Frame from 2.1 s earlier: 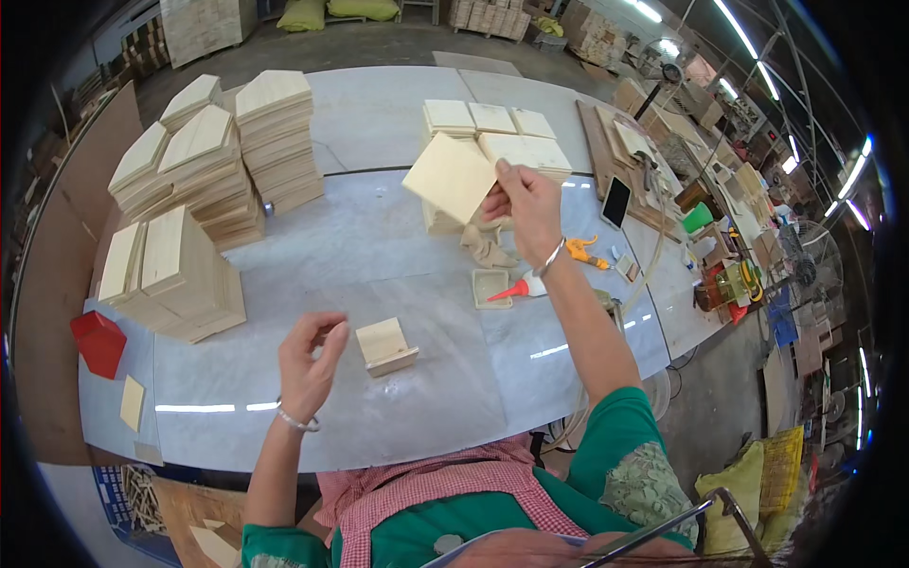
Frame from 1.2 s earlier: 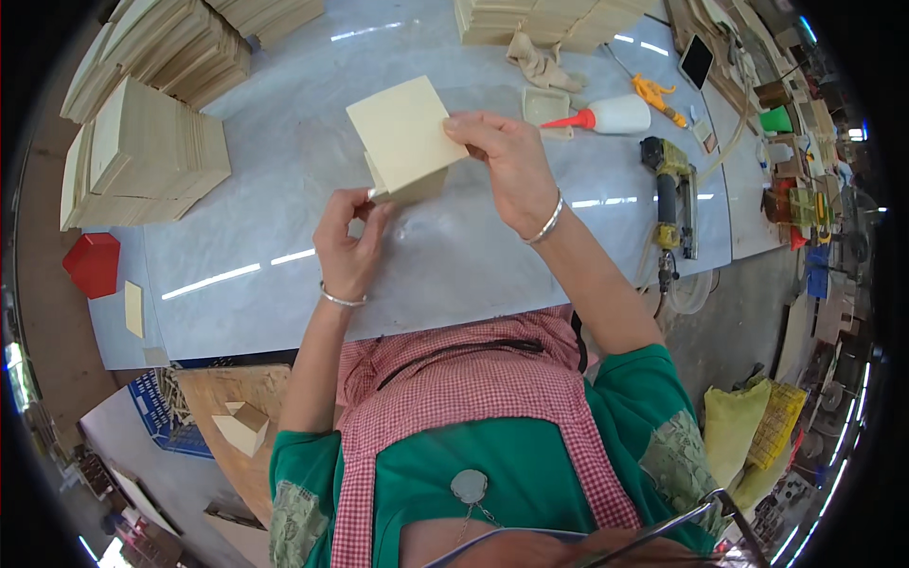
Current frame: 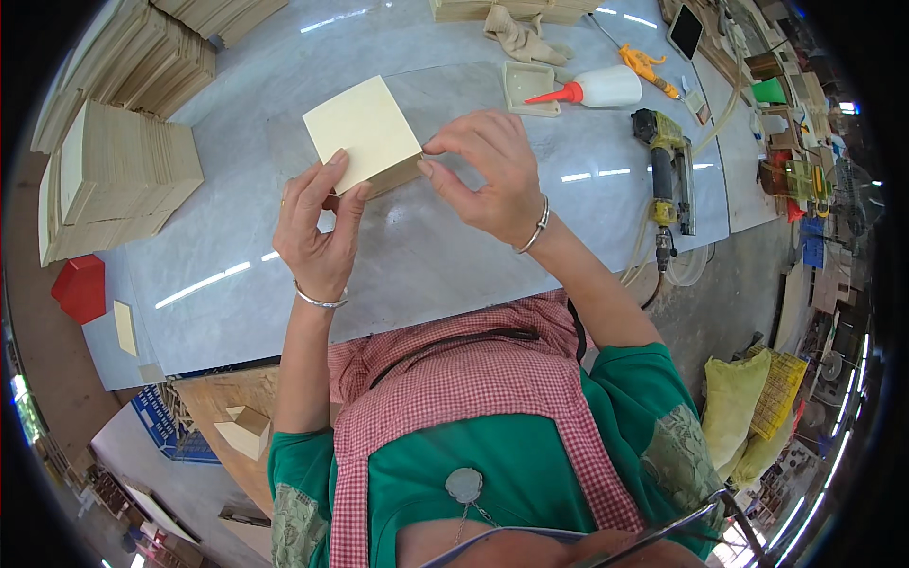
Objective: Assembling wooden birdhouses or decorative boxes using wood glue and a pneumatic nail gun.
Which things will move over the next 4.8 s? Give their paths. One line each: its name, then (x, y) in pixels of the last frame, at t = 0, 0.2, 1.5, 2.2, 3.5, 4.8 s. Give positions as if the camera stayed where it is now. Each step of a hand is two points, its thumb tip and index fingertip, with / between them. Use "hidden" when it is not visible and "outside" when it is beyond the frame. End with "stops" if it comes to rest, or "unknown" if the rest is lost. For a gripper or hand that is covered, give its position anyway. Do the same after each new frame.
yellow pneumatic nail gun: (665, 168) (665, 168) (665, 168) (665, 168) (665, 168) (576, 128)
dark air hose: (653, 295) (653, 295) (653, 295) (653, 295) (653, 295) (616, 383)
right hand: (433, 165)/(439, 151) (438, 161)/(440, 154) (430, 155)/(409, 142) (427, 152)/(409, 138) (439, 179)/(431, 153) (571, 193)/(574, 185)

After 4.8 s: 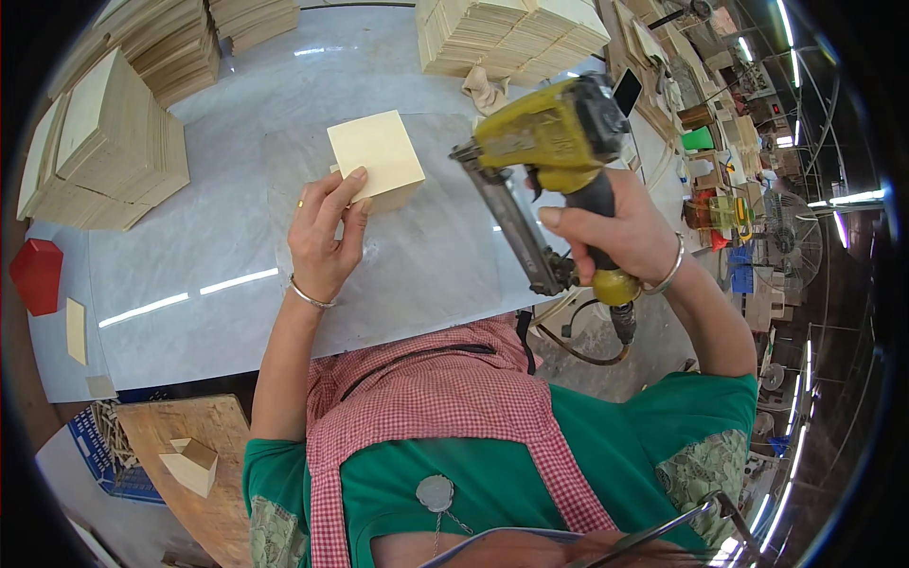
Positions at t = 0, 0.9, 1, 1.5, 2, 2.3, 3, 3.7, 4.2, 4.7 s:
square wooden panel: (376, 153) (372, 153) (371, 154) (368, 150) (365, 150) (361, 148) (360, 143) (359, 145) (394, 152) (388, 150)
joined wooden base and side: (392, 199) (392, 198) (393, 198) (383, 203) (383, 203) (367, 206) (364, 207) (373, 207) (386, 194) (384, 192)
yellow pneumatic nail gun: (547, 170) (512, 171) (509, 173) (482, 176) (470, 166) (455, 172) (449, 172) (481, 164) (693, 255) (794, 329)
dark air hose: (585, 356) (575, 350) (575, 351) (564, 350) (577, 331) (560, 342) (555, 343) (603, 331) (664, 338) (697, 341)
left hand: (361, 198)/(362, 171) (362, 198)/(364, 171) (364, 198)/(364, 170) (367, 200)/(366, 170) (367, 203)/(366, 170) (351, 217)/(364, 169) (340, 228)/(362, 167) (327, 219)/(356, 173) (316, 206)/(343, 157) (307, 215)/(305, 155)
right hand: (547, 214)/(543, 212) (510, 226)/(518, 226) (507, 229)/(512, 225) (481, 241)/(474, 218) (482, 241)/(484, 220) (465, 248)/(467, 223) (456, 250)/(459, 230) (489, 247)/(509, 227) unknown

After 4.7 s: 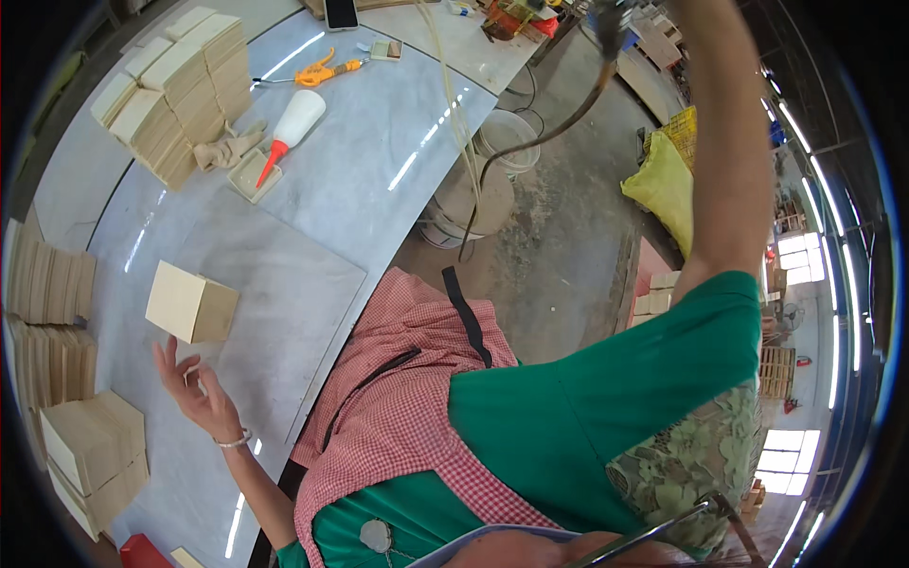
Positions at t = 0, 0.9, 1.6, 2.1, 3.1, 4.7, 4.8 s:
yellow pneumatic nail gun: (611, 17) (468, 196) (435, 208) (439, 225) (510, 240) (537, 193) (533, 198)
dark air hose: (540, 139) (496, 250) (533, 213) (498, 202) (441, 281) (685, 209) (659, 245)
pale translucent tubing: (454, 114) (454, 114) (454, 114) (467, 118) (518, 103) stops
left hand: (201, 368)/(160, 343) (417, 270)/(424, 248) (435, 247)/(437, 217) (435, 252)/(434, 230) (480, 258)/(498, 231) (477, 223)/(496, 188) (473, 221)/(497, 193)

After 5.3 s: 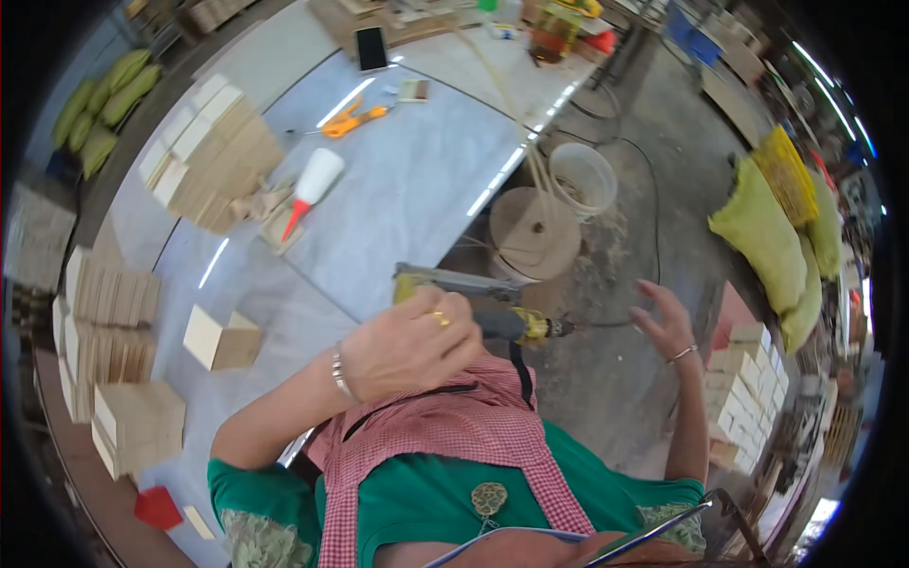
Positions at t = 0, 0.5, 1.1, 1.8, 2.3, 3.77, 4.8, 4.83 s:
square wooden panel: (203, 337) (203, 337) (203, 337) (170, 390) (201, 358) (233, 356) stops
joined wooden base and side: (239, 342) (239, 342) (246, 353) (211, 379) (245, 348) (266, 344) stops
yellow pneumatic nail gun: (469, 302) (343, 267) (385, 190) (376, 196) (364, 199) stops
white glue bottle with red nozzle: (315, 182) (315, 182) (315, 182) (315, 182) (313, 186) (243, 270) (213, 307) (213, 302)
left hand: (444, 344)/(461, 324) (360, 340)/(344, 306) (258, 361)/(241, 355) (216, 405)/(213, 400) (241, 373)/(241, 360) (260, 392)/(243, 389) (254, 380)/(245, 379) (254, 380)/(245, 379)
right hand: (634, 315)/(641, 283) (437, 263)/(440, 234) (414, 204)/(438, 175) (411, 216)/(417, 182) (345, 168)/(325, 144) (248, 215)/(247, 236) (215, 286)/(220, 246) (214, 279)/(221, 245)

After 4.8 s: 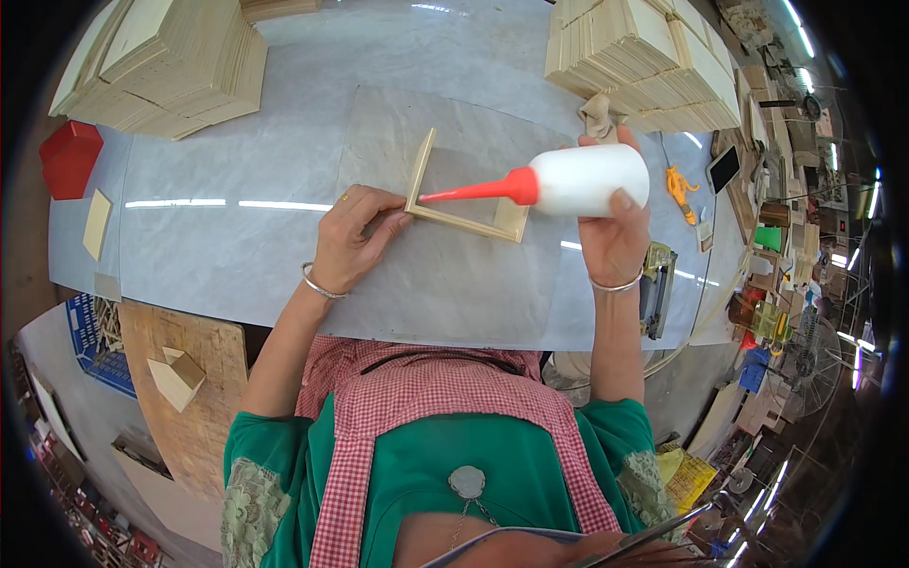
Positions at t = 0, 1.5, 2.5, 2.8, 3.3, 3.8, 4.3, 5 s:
white glue bottle with red nozzle: (574, 182) (551, 179) (567, 121) (562, 118) (554, 169) (618, 210) (663, 245) (682, 195)
right hand: (616, 190)/(606, 135) (574, 194)/(603, 130) (586, 147)/(628, 98) (585, 150)/(627, 99) (570, 213)/(614, 135) (612, 241)/(655, 171) (649, 267)/(685, 211) (657, 212)/(691, 173)

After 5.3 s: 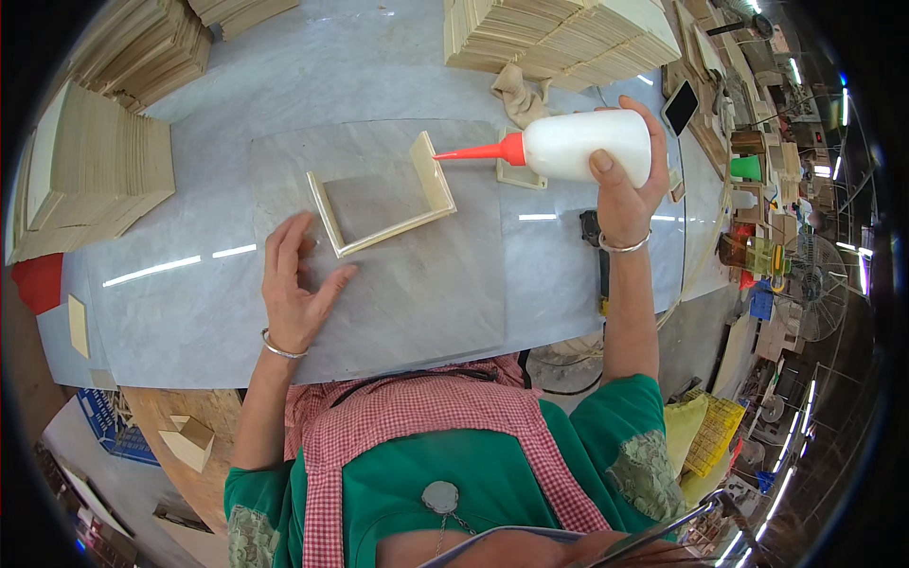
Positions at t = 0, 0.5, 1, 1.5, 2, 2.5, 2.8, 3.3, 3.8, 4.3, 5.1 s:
joined wooden base and side: (406, 226) (406, 228) (405, 227) (399, 236) (398, 248) stops
white glue bottle with red nozzle: (574, 146) (546, 12) (582, 137) (606, 144) (660, 142) (611, 168) (623, 185) stops
pentagonal wooden panel: hidden hidden hidden hidden hidden hidden hidden hidden hidden (366, 91) (383, 152)
left hand: (349, 264)/(311, 219) (364, 263)/(308, 181) (358, 257)/(311, 180) (350, 261)/(308, 181) (344, 267)/(310, 187) (324, 265)/(298, 180) unknown
right hand: (588, 152)/(623, 102) (579, 125)/(614, 82) (591, 166)/(623, 112) (592, 167)/(620, 112) (637, 136)/(624, 111) (618, 146)/(614, 135) (612, 137)/(611, 133) (612, 153)/(620, 137) (607, 159)/(607, 146) (434, 128)/(417, 140) (449, 144)/(433, 165)

